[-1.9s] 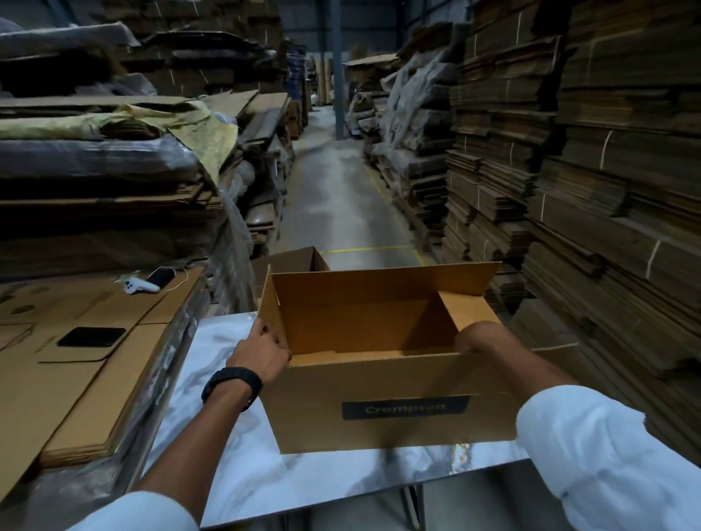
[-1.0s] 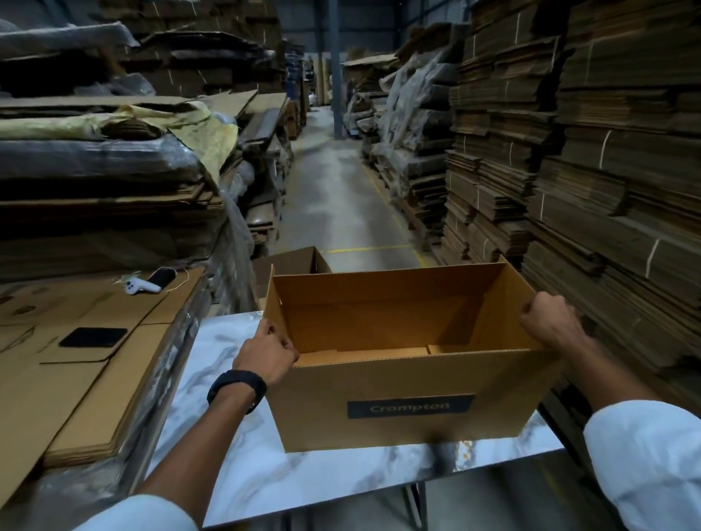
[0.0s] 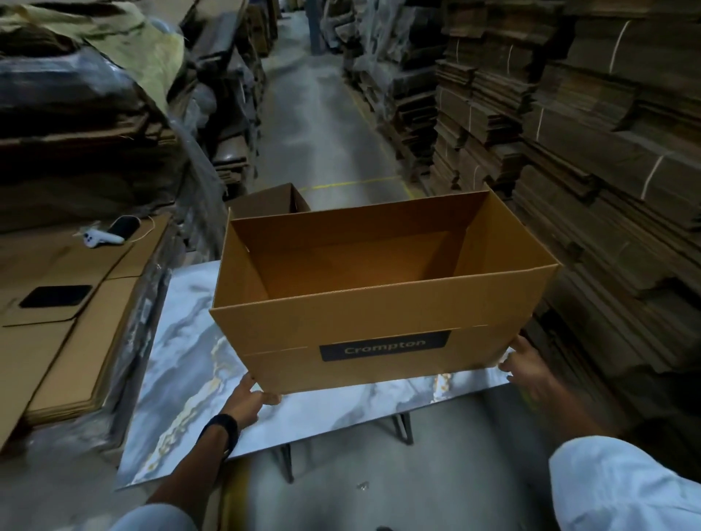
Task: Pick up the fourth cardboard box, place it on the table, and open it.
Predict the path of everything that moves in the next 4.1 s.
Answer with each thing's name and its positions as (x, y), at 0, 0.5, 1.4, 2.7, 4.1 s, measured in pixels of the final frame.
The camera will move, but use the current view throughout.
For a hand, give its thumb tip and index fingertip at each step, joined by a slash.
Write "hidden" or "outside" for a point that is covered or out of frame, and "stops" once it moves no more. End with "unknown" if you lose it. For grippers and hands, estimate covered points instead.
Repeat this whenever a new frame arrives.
brown Crompton cardboard box: (378, 298) (359, 273) (324, 325) (349, 309) (340, 313)
left hand: (277, 399)/(267, 370) (251, 350)/(226, 330) (143, 245)/(164, 258) (204, 294)/(203, 297) (303, 287)/(297, 260)
right hand: (505, 366)/(490, 343) (486, 317)/(491, 292) (464, 201)/(463, 210) (349, 254)/(347, 253) (352, 253)/(351, 253)

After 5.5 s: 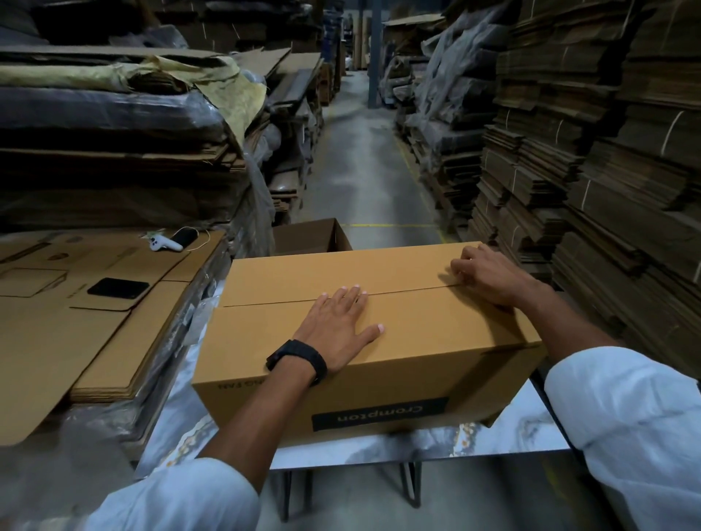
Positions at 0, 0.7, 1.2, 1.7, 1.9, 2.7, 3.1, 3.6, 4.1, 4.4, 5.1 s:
brown Crompton cardboard box: (370, 337) (371, 338) (371, 338) (373, 339) (368, 340) (372, 338) (367, 337) (370, 333) (371, 343) (373, 347) (356, 346)
left hand: (380, 323)/(364, 289) (379, 324)/(363, 290) (379, 325)/(363, 290) (379, 325)/(363, 290) (379, 324)/(365, 289) (383, 330)/(368, 293) (377, 323)/(364, 288) (376, 323)/(362, 289) (350, 326)/(330, 293) (310, 355)/(290, 289) (284, 344)/(288, 326)
right hand: (463, 276)/(457, 275) (466, 277)/(463, 280) (474, 283)/(456, 276) (493, 274)/(483, 273) (469, 268)/(481, 275) (544, 270)/(568, 254) (578, 276)/(577, 269) (596, 252)/(608, 242) (364, 324)/(376, 287) (366, 346)/(377, 281) (405, 331)/(421, 325)

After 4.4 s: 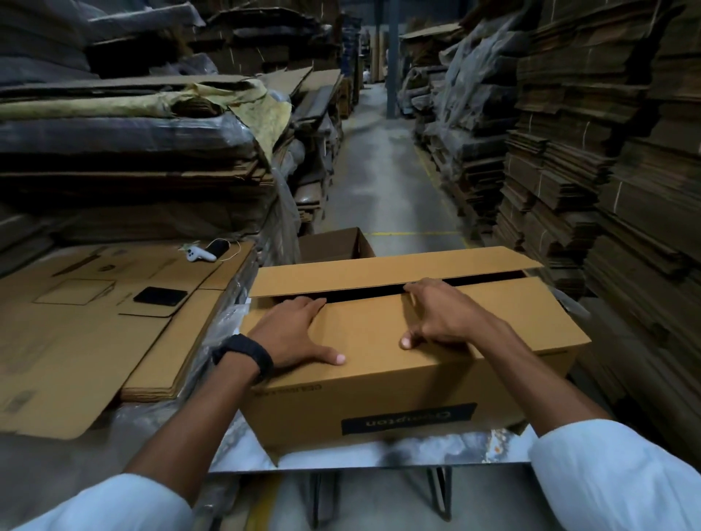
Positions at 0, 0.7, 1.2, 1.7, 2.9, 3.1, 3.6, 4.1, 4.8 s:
brown Crompton cardboard box: (405, 348) (391, 345) (389, 347) (404, 342) (415, 334) (415, 331) (409, 337) (405, 339) (403, 329)
left hand: (346, 354)/(325, 293) (324, 342)/(329, 325) (279, 293)/(279, 277) (264, 255)/(269, 261) (371, 328)/(335, 334) (335, 295)/(312, 299) (261, 274)/(266, 238) (255, 272)/(261, 238) (253, 279)/(259, 240)
right hand: (398, 346)/(407, 285) (438, 331)/(454, 325) (398, 337)/(389, 304) (418, 330)/(414, 340) (436, 343)/(429, 342) (437, 336)/(428, 338) (393, 289)/(410, 311) (493, 290)/(494, 282) (601, 242)/(599, 240)

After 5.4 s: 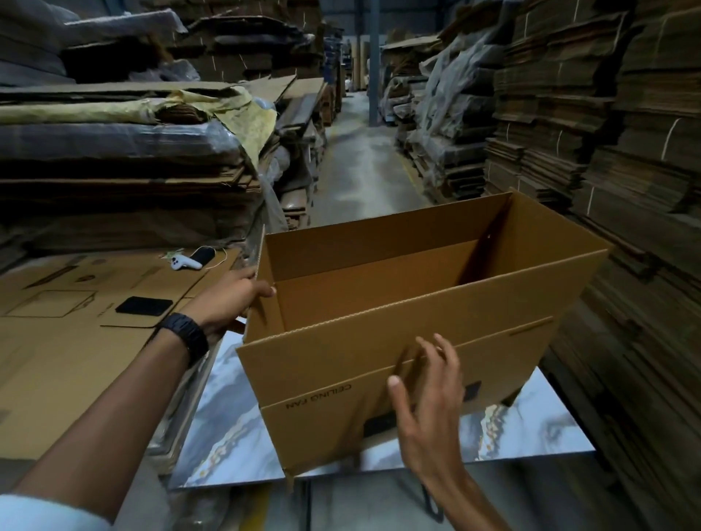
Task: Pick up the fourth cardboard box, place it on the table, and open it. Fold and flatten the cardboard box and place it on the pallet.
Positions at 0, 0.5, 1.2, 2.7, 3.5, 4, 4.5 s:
brown Crompton cardboard box: (400, 334) (353, 335) (351, 371) (211, 428) hidden outside outside
left hand: (275, 289)/(284, 275) (284, 279)/(306, 287) (251, 377)/(252, 384) outside unknown
right hand: (397, 372)/(416, 338) (331, 336)/(370, 290) (402, 417)/(411, 403) (362, 414)/(360, 398) outside outside outside

